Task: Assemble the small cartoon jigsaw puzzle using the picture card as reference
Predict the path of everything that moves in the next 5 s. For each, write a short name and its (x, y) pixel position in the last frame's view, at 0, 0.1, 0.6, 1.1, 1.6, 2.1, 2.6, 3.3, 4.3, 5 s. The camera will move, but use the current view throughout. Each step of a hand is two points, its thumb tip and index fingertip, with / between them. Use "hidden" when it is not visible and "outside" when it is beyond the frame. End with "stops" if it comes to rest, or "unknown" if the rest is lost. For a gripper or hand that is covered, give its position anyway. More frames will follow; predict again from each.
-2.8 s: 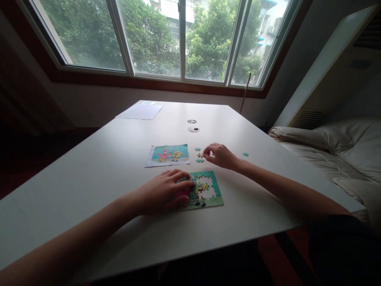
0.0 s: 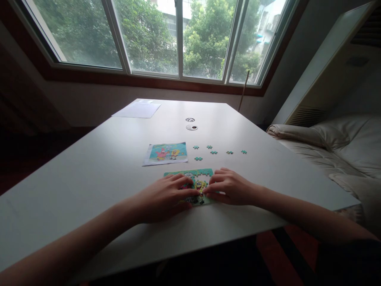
small green jigsaw piece: (230, 153) (230, 153) (230, 153) (230, 153) (231, 156) (231, 157) (205, 171) (198, 175) (207, 190) (205, 192)
left hand: (188, 205)/(201, 196) (188, 206)/(200, 196) (188, 207)/(200, 196) (188, 206)/(198, 196) (187, 205)/(198, 196) (187, 205)/(198, 197) (197, 180)/(198, 182) (198, 174)/(197, 178) (190, 196)/(197, 194) (191, 203)/(202, 197)
right hand: (209, 196)/(205, 195) (209, 196)/(205, 195) (231, 154)/(228, 152) (234, 155)/(232, 155) (234, 155)/(230, 155) (233, 158)/(232, 157) (208, 174)/(209, 174) (203, 182)/(202, 169) (211, 193)/(209, 185) (208, 193)/(207, 190)

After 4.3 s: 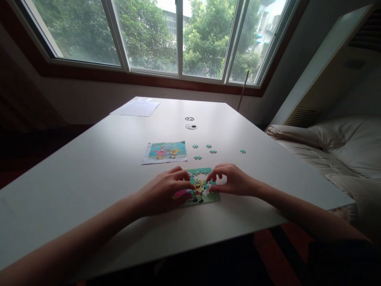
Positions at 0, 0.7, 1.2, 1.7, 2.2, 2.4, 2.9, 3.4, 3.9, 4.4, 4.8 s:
left hand: (189, 194)/(196, 192) (190, 201)/(201, 195) (190, 202)/(200, 195) (192, 204)/(204, 193) (191, 204)/(203, 194) (192, 204)/(202, 195) (188, 200)/(199, 194) (169, 168)/(171, 157) (173, 175)/(177, 168) (173, 176)/(178, 167) (173, 175)/(177, 164)
right hand: (210, 191)/(208, 184) (207, 192)/(206, 189) (208, 192)/(206, 190) (220, 200)/(210, 173) (216, 197)/(209, 173) stops

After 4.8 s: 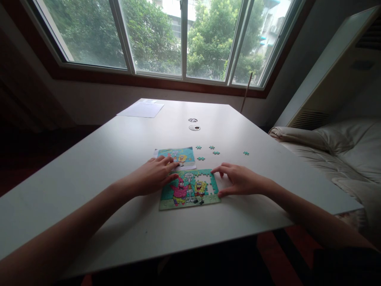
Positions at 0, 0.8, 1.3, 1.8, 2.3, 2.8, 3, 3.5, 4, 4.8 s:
small green jigsaw piece: (246, 153) (246, 153) (246, 153) (246, 153) (246, 153) (246, 153) (245, 153) (245, 153) (218, 162) (202, 175)
left hand: (178, 174)/(181, 164) (179, 174)/(185, 165) (179, 174)/(182, 162) (179, 174)/(182, 162) (188, 190)/(195, 182) (189, 190)/(194, 185) (189, 190)/(195, 184) (189, 189)/(196, 184) (190, 184)/(193, 184) (199, 176)/(198, 179)
right hand: (220, 198)/(212, 174) (220, 197)/(212, 174) (220, 198)/(211, 174) (220, 198)/(212, 174) (219, 197)/(211, 174) (221, 184)/(213, 167) (239, 155)/(233, 150) (247, 155)/(245, 154) (221, 164)/(219, 161) (208, 176)/(205, 171)

